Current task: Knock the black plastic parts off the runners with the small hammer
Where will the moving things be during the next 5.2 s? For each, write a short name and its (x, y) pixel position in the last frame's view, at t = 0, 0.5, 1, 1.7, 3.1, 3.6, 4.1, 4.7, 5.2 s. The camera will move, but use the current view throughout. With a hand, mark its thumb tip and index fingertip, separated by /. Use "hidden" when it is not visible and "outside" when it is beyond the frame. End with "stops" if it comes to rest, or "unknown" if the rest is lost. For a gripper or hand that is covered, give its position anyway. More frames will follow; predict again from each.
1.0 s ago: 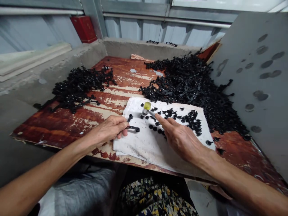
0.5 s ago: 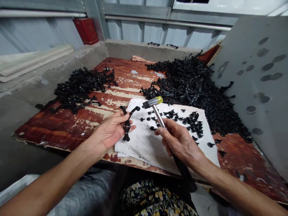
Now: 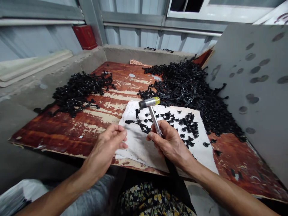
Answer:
small hammer with yellow and black head: (158, 129) (152, 130) (153, 129) (158, 129) (166, 151) (166, 151) (164, 141) (154, 119) (154, 119)
black plastic runner: (140, 124) (139, 140) (140, 147) (122, 134) (127, 129) stops
left hand: (127, 127)/(125, 129) (136, 145)/(135, 145) (142, 145)/(141, 152) (130, 127)/(125, 132) (135, 123)/(129, 128) (134, 123)/(129, 129) (130, 124)/(125, 126) stops
right hand: (148, 133)/(152, 133) (145, 135)/(148, 134) (143, 132)/(147, 135) (158, 135)/(151, 128) (167, 155)/(161, 142) (167, 154)/(161, 141) (167, 148)/(157, 131) (165, 135)/(151, 115) (165, 135)/(150, 117)

